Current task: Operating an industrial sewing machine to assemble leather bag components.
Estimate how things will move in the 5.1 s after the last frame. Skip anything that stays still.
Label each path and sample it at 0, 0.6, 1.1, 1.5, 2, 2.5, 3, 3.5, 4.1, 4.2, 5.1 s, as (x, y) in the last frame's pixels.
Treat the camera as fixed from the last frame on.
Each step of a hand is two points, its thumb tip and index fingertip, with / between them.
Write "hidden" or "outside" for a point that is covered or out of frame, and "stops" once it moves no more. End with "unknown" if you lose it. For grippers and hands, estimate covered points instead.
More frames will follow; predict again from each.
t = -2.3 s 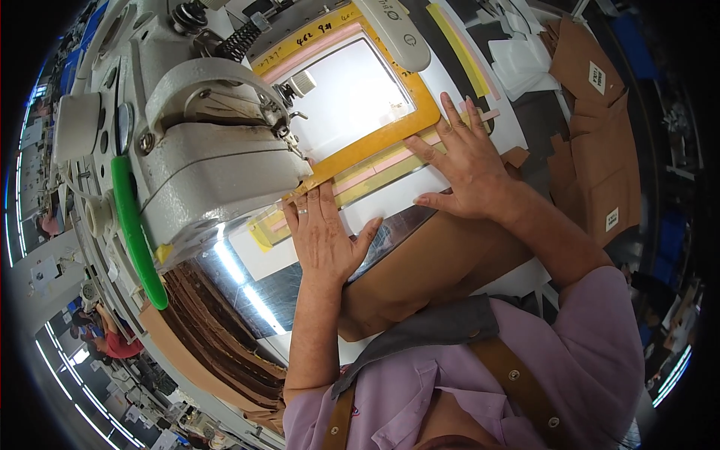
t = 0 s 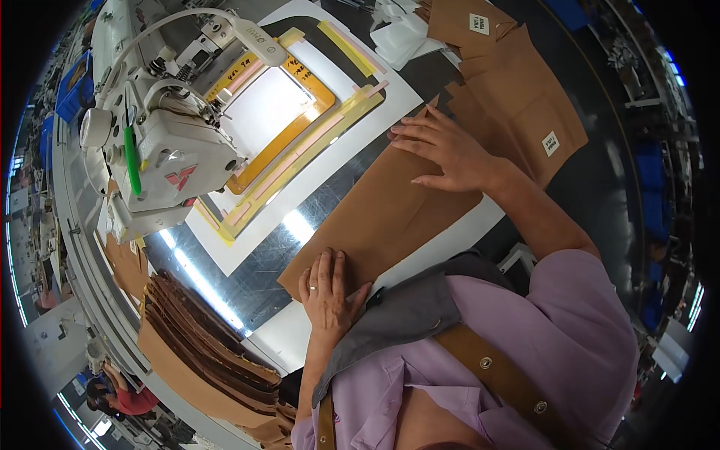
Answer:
large brown fabric panel: (382, 214) (376, 201) (370, 197) (362, 189) (360, 211) (337, 200) (332, 191) (331, 182) (339, 178) (341, 177) (343, 195)
left hand: (360, 286)/(341, 255) (343, 261)/(337, 248) (367, 249)/(362, 228) (383, 236)/(375, 207) (286, 224)/(280, 224) (246, 202)/(242, 205) (225, 192)/(219, 188) (238, 206)/(236, 212) (252, 225)/(249, 229) (259, 227)/(255, 230) (299, 206)/(252, 182)
right hand: (416, 179)/(396, 146) (445, 175)/(417, 148) (421, 182)/(399, 142) unknown

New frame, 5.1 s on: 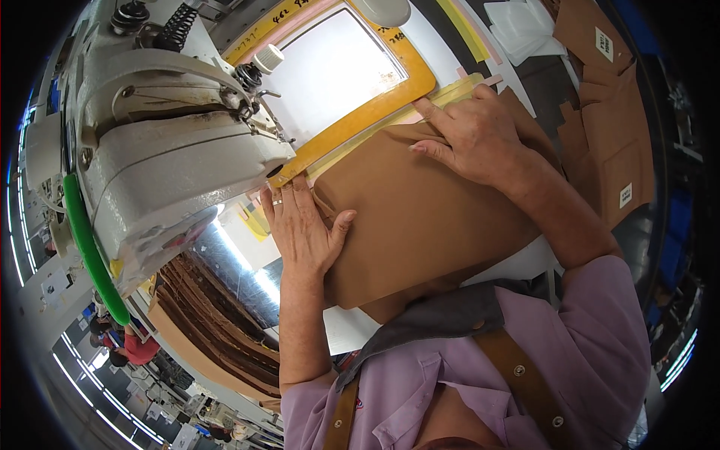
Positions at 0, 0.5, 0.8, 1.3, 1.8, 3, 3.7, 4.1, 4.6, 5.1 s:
large brown fabric panel: (422, 219) (428, 217) (427, 217) (430, 217) (433, 218) (428, 221) (420, 218) (427, 217) (439, 216) (436, 215)
left hand: (357, 210)/(295, 163) (361, 221)/(300, 173) (365, 217)/(302, 166) (370, 207)/(307, 160) (368, 203)/(307, 159) (364, 200)/(311, 156) (363, 194)/(315, 156) (357, 193)/(315, 156) (354, 189)/(310, 150) (357, 187)/(310, 151)
right hand: (417, 149)/(418, 100) (421, 149)/(421, 102) (421, 152)/(418, 102) (415, 157)/(408, 109) (404, 168)/(402, 110) (392, 174)/(402, 106) (396, 168)/(421, 95) (424, 157)/(431, 103) (386, 104)/(376, 90) (321, 110)/(348, 103)

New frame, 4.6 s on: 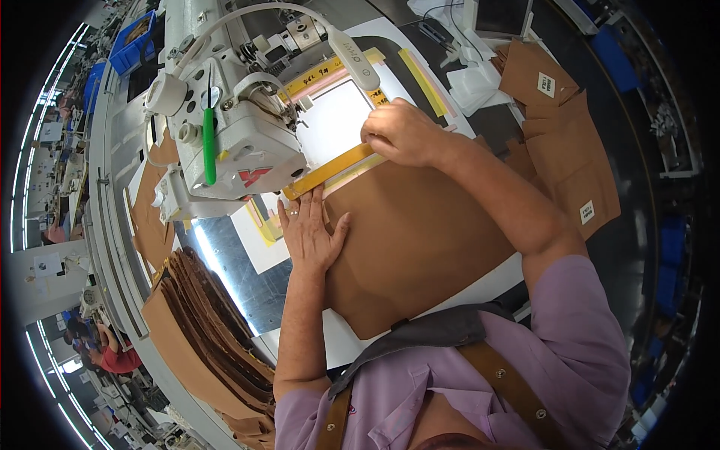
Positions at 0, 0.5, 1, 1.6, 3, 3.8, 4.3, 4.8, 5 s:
large brown fabric panel: (414, 238) (409, 235) (416, 235) (410, 242) (384, 217) (345, 132) (344, 123) (343, 118) (339, 131)
left hand: (347, 214)/(317, 180) (349, 211)/(316, 181) (349, 212)/(316, 183) (339, 213)/(315, 188) (274, 190)/(267, 186) (248, 204)/(244, 199) (312, 230)/(272, 208) (301, 226)/(259, 207) (302, 226)/(261, 207)
right hand: (373, 146)/(367, 137) (328, 149)/(348, 149) (337, 151)/(378, 138) (389, 151)/(392, 131) (417, 121)/(423, 122) (365, 52)/(363, 39) (415, 131)/(413, 97) (425, 149)/(425, 116) (426, 149)/(430, 117)

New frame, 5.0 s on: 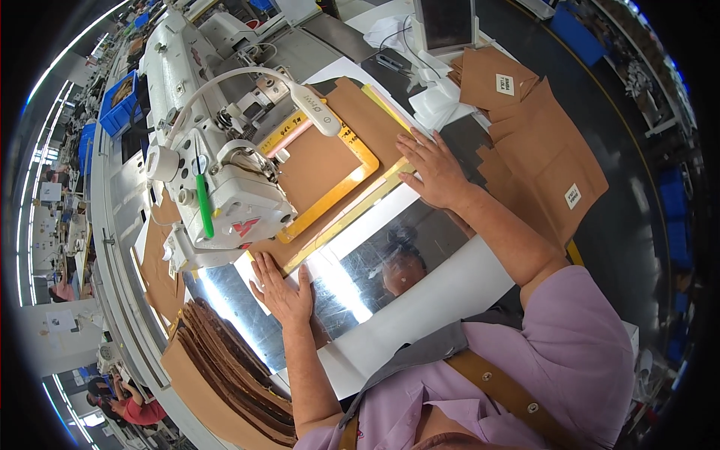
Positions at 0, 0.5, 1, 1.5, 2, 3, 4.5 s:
right hand: (402, 175)/(400, 145) (406, 175)/(404, 144) (417, 163)/(416, 132) (412, 170)/(403, 140) (403, 184)/(394, 163) (394, 194)/(381, 168) (391, 182)/(390, 147)

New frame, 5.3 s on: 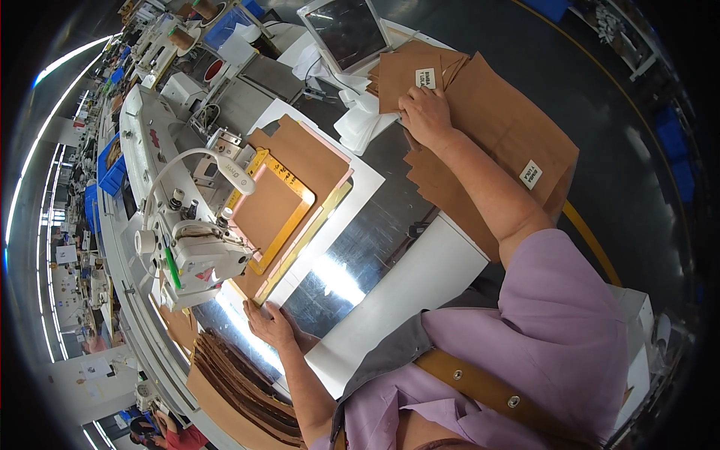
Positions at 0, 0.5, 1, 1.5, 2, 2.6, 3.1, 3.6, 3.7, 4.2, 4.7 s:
small brown pocket piece with white label: (409, 79) (331, 208) (323, 248) (269, 215) (270, 214) (268, 212) (274, 208) (271, 210) (271, 210) (269, 212) (266, 214)
left hand: (268, 304)/(247, 301) (318, 257)/(309, 238) (291, 265)/(293, 260) (232, 264)/(228, 260) (248, 242)/(236, 234) (248, 236)/(240, 222) (246, 235)/(238, 221) stops
right hand: (405, 112)/(404, 107) (341, 246)/(340, 239) (306, 235)/(308, 230) (248, 201)/(249, 198) (260, 198)/(257, 199) (256, 199)/(253, 202) (265, 167)/(268, 167) (272, 158)/(276, 153) (274, 157)/(278, 152) (271, 168)/(272, 165) (264, 227)/(253, 208)

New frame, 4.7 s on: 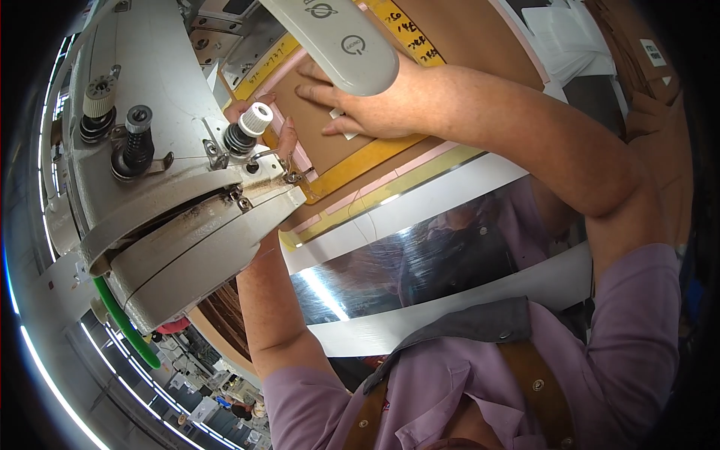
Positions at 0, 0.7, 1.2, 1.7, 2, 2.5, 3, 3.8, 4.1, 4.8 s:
large brown fabric panel: (388, 96) (388, 96) (388, 96) (388, 96) (388, 96) (378, 102) (392, 118) (410, 156) (419, 171) (414, 179)
small brown pocket piece with white label: (343, 103) (348, 101) (347, 95) (346, 96) (344, 89) (344, 93) (356, 110) (383, 147) (394, 161) (395, 170)
left hand: (289, 118)/(270, 91) (356, 193)/(326, 164) (359, 188)/(324, 163) (376, 185)/(330, 161) (380, 180)/(326, 153) (380, 182)/(328, 154) (381, 201)/(337, 173) (400, 252)/(361, 218) (406, 264)/(370, 231) (393, 204)/(356, 166)
right hand: (327, 119)/(309, 81) (324, 146)/(290, 101) (322, 136)/(290, 100) (322, 140)/(290, 97) (318, 134)/(291, 92) (313, 126)/(288, 99) (319, 131)/(297, 108) (352, 173)/(327, 139) (361, 193)/(333, 157) (422, 180)/(401, 131)

